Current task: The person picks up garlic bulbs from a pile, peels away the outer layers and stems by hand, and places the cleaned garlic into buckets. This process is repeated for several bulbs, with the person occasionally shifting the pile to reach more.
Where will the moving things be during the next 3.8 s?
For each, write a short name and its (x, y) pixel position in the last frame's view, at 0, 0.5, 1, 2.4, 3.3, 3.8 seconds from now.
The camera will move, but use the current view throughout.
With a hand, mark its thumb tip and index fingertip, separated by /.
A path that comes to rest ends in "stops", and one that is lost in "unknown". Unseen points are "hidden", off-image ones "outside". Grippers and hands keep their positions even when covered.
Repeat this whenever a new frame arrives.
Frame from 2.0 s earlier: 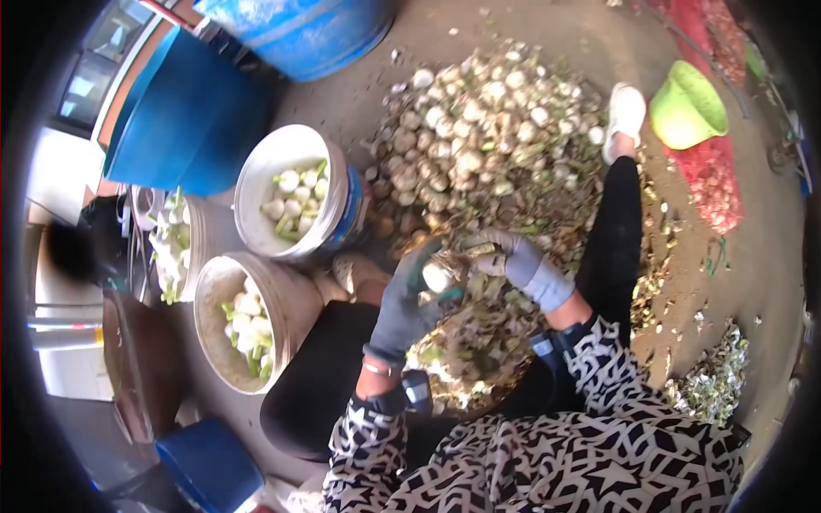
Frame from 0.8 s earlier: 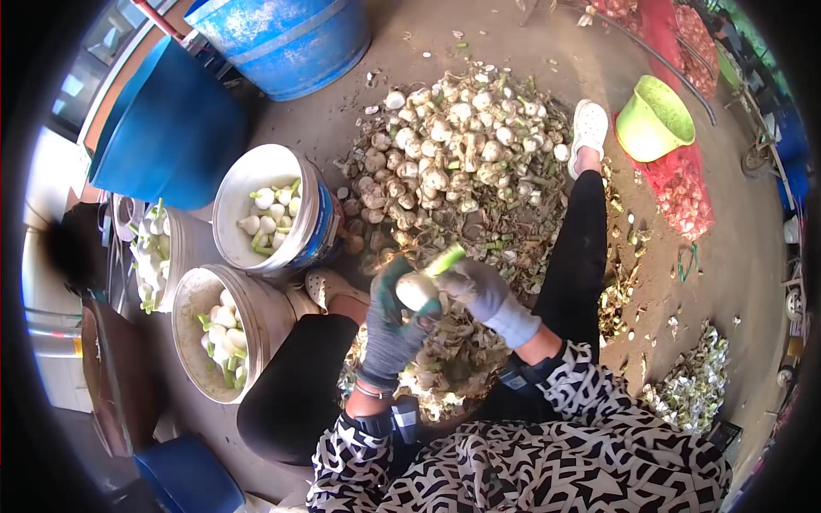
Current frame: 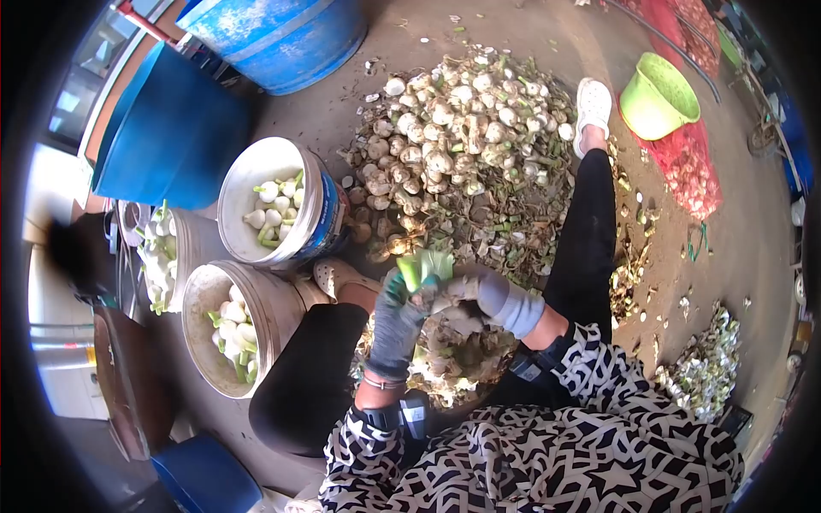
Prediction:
garlic bulb with green stem: (418, 290) (408, 304) (397, 308) (365, 314) (208, 328) (208, 328)
left hand: (426, 286)/(424, 271) (382, 282)/(408, 264) (353, 292)/(394, 251) (331, 283)/(373, 250) (284, 285)/(274, 271) (413, 283)/(380, 247)
right hand: (446, 290)/(438, 299) (474, 347)/(476, 318) (476, 318)/(477, 319) (455, 424)/(452, 430) (389, 249)/(391, 240) (404, 247)/(406, 252)

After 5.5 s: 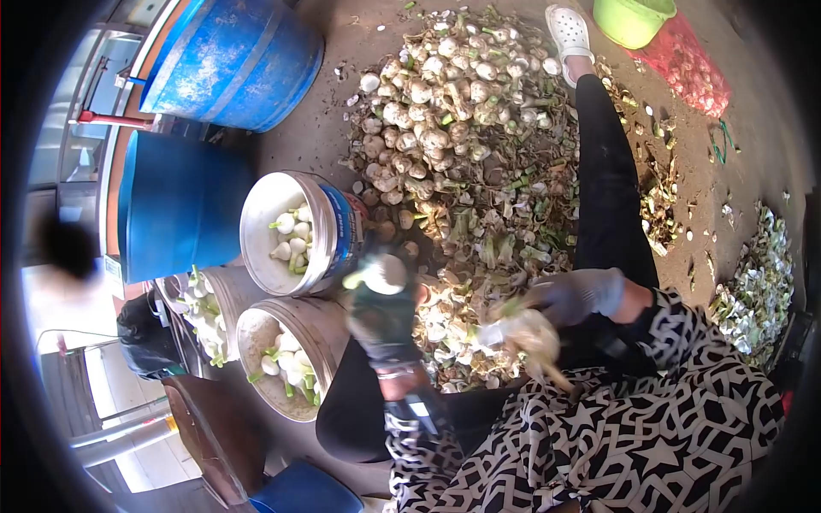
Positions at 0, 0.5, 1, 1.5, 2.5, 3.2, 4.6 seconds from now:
garlic bulb with green stem: (384, 273) (263, 238) (278, 264) stops
garlic bulb with green stem: hidden hidden (399, 256) (414, 288) (377, 311) (283, 365) hidden
left hand: (386, 281)/(382, 264) (323, 290)/(338, 270) (419, 266)/(384, 248) (418, 287)/(404, 260) (338, 297)/(359, 253) (264, 368)/(261, 353) (421, 291)/(423, 259)
right hand: (527, 331)/(517, 336) (414, 260)/(407, 250) (403, 242)/(413, 244) (440, 271)/(440, 282) (498, 340)/(483, 319) (490, 277)/(468, 266) (459, 261)/(462, 269)

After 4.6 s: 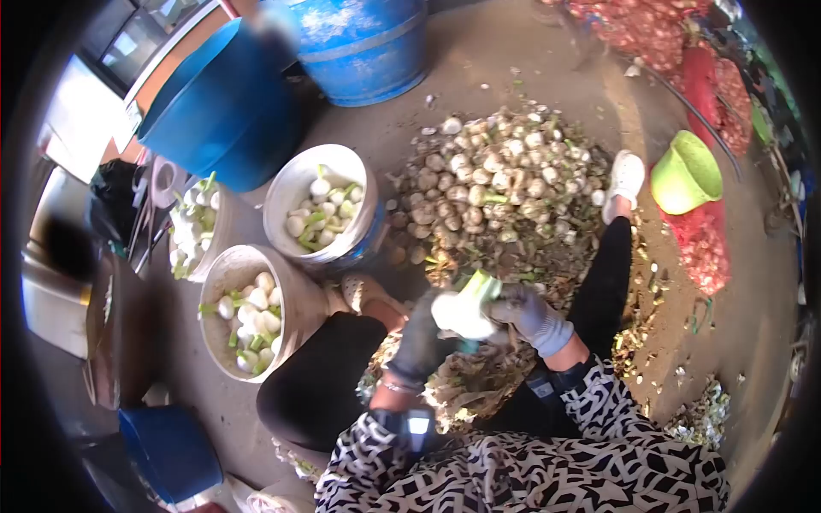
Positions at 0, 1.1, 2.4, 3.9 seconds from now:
garlic bulb with green stem: (452, 312) (333, 296) (321, 186) (321, 186)
garlic bulb with green stem: hidden hidden (470, 282) (247, 315)
left hand: (452, 316)/(459, 293) (344, 288)/(353, 275) (490, 293)/(463, 248) (276, 315)/(301, 276)
right hand: (488, 308)/(485, 316) (509, 403)/(497, 387) (486, 270)/(492, 267) (516, 344)/(512, 334)

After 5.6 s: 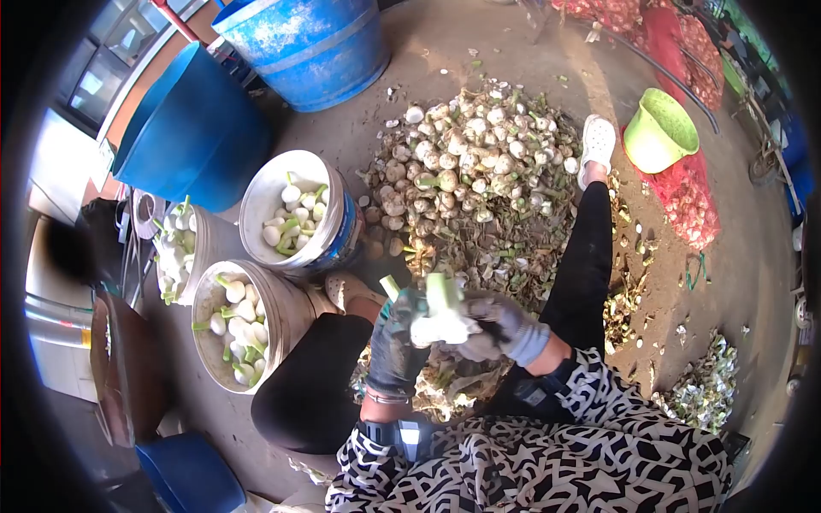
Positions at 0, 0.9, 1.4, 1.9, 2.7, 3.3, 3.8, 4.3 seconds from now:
garlic bulb with long green stem: hidden (441, 197) (417, 246) (415, 298) (419, 325) (425, 371) (389, 378) (376, 357)
left hand: (428, 313)/(423, 299) (305, 290)/(336, 272) (426, 268)/(385, 238) (417, 316)/(416, 272) (394, 305)/(411, 294) (388, 332)/(417, 347) (354, 334)/(387, 328) (334, 339)/(361, 321)
right hand: (479, 304)/(464, 328) (448, 206)/(445, 197) (421, 224)/(420, 226) (443, 280)/(442, 285) (453, 309)/(452, 337) (546, 354)/(520, 374) (507, 410)/(491, 358) (495, 498)/(479, 494)

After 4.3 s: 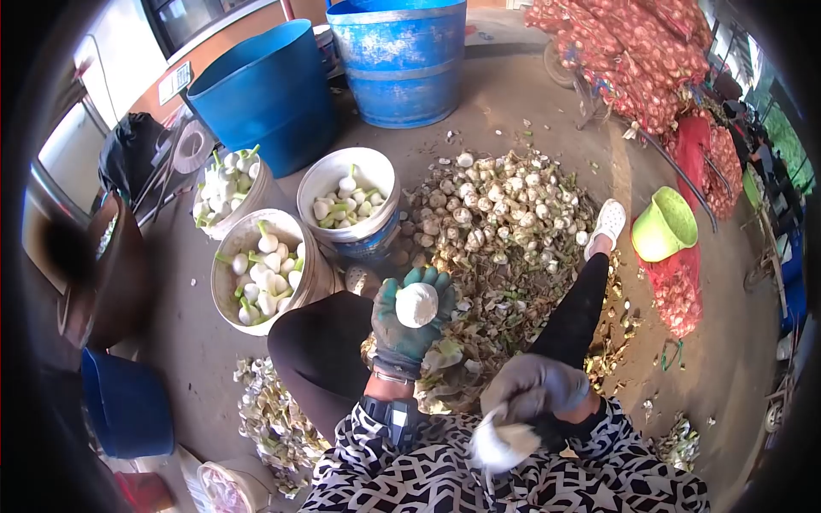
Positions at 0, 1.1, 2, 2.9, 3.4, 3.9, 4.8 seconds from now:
garlic bulb with green stem: hidden hidden hidden hidden (509, 238) (456, 233) (450, 237)
left hand: (387, 280)/(415, 271) (244, 364)/(252, 353) (280, 346)/(286, 338) (371, 310)/(369, 302) (440, 257)/(439, 243) (456, 252)/(448, 218) (452, 252)/(441, 220)
right hand: (503, 418)/(488, 416) (711, 328)/(710, 311) (671, 319)/(667, 309) (550, 281)/(547, 269) (510, 234)/(521, 238) (460, 225)/(460, 228) (450, 227)/(449, 236)

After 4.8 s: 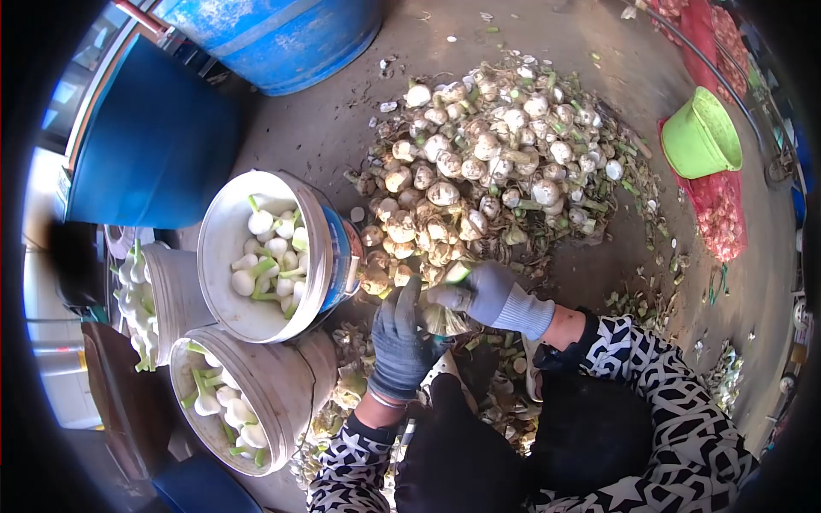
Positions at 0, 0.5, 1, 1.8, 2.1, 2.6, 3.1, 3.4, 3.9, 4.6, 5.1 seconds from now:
garlic bulb with green stem: (440, 305) (431, 339) (419, 318) (418, 340) (411, 345) (414, 311) (322, 367) hidden hidden hidden hidden
garlic bulb with dry stem: hidden hidden hidden hidden hidden hidden hidden (471, 214) (425, 309) (402, 327) (409, 319)
left hand: (450, 324)/(412, 281) (433, 302)/(435, 296) (402, 301)/(410, 287) (423, 340)/(418, 317) (388, 329)/(415, 318) (379, 308)/(402, 272) (325, 370)/(303, 340) (240, 405)/(195, 384) (454, 337)/(426, 288) (381, 331)/(407, 294) (410, 331)/(407, 304)
right hand: (434, 297)/(437, 297) (453, 343)/(437, 335) (429, 321)/(431, 319) (443, 341)/(423, 334) (488, 337)/(476, 337) (421, 364)/(422, 353) (519, 316)/(519, 304) (473, 240)/(469, 205) (458, 313)/(458, 277) (445, 316)/(433, 317) (446, 310)/(426, 315)

